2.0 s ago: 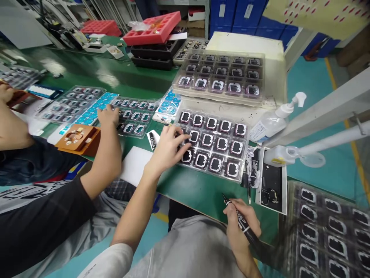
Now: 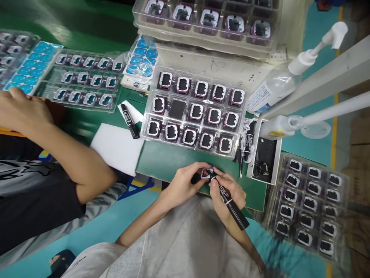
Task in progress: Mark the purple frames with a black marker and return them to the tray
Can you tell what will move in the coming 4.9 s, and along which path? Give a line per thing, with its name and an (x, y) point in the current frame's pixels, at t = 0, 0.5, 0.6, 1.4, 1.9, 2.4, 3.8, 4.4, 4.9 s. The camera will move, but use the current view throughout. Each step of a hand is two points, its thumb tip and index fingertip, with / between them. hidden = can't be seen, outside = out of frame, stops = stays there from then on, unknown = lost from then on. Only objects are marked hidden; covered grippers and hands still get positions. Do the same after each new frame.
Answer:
black marker: (230, 202) (229, 201) (230, 201) (227, 203) (228, 202) (228, 202) (234, 207) (237, 207) (241, 207)
purple frame with white rim: (206, 174) (206, 174) (206, 174) (206, 174) (207, 173) (206, 174) (207, 175) (206, 175) (200, 164)
left hand: (208, 178)/(211, 168) (207, 178)/(212, 167) (207, 178)/(212, 167) (208, 179)/(212, 168) (208, 179)/(211, 167) (208, 178)/(211, 167) (210, 183)/(211, 169) (210, 185)/(209, 169) (205, 171)/(205, 152)

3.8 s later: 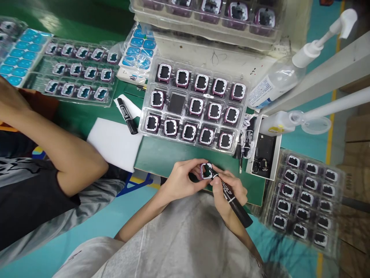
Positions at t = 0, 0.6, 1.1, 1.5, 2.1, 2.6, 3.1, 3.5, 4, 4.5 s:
black marker: (234, 202) (237, 202) (240, 202) (237, 199) (237, 198) (237, 197) (241, 202) (232, 193) (232, 194) (228, 194)
purple frame with white rim: (206, 171) (206, 171) (201, 159) (177, 103) hidden hidden (177, 103) stops
purple frame with white rim: (196, 107) (196, 107) (196, 107) (196, 107) (196, 108) (199, 103) (206, 163) (208, 167) stops
left hand: (209, 178)/(211, 165) (210, 181)/(209, 165) (205, 167)/(205, 148) (178, 109)/(177, 84) (198, 118)/(198, 117) (203, 117)/(204, 100) (215, 175)/(209, 152) (209, 172)/(215, 161) stops

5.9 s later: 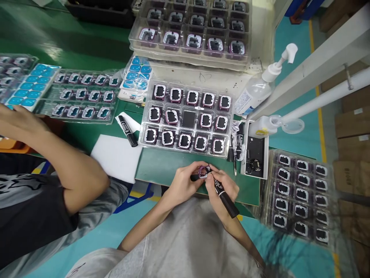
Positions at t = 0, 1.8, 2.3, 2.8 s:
black marker: (224, 196) (256, 147) hidden hidden
small white wiping cloth: (237, 130) (237, 130) (247, 139) (260, 149)
right hand: (207, 177)/(206, 174) (250, 144)/(251, 148) unknown

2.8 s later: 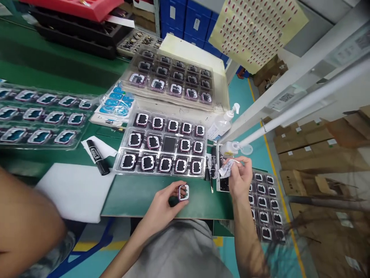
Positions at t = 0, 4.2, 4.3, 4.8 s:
small white wiping cloth: (227, 167) (202, 192) (202, 193) (187, 198)
right hand: (232, 161)/(235, 161) (193, 190)/(194, 187) (193, 190)/(195, 189) (187, 196)/(182, 189)

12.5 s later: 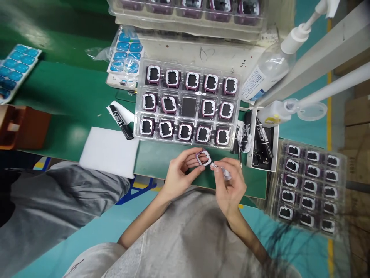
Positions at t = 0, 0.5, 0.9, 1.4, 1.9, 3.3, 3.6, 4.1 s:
small white wiping cloth: (224, 172) (208, 176) (208, 168) (210, 166) (208, 166) (206, 168) (206, 170) (203, 173)
left hand: (208, 167)/(202, 151) (209, 171)/(204, 156) (207, 169)/(202, 155) (207, 168)/(197, 155) (208, 170)/(192, 161) (202, 164)/(194, 157) stops
right hand: (215, 170)/(214, 164) (209, 166)/(209, 165) (203, 168)/(202, 158) (203, 164)/(202, 160) (201, 165)/(199, 161) (199, 168)/(198, 164) (198, 167)/(197, 165) (201, 173)/(193, 166)

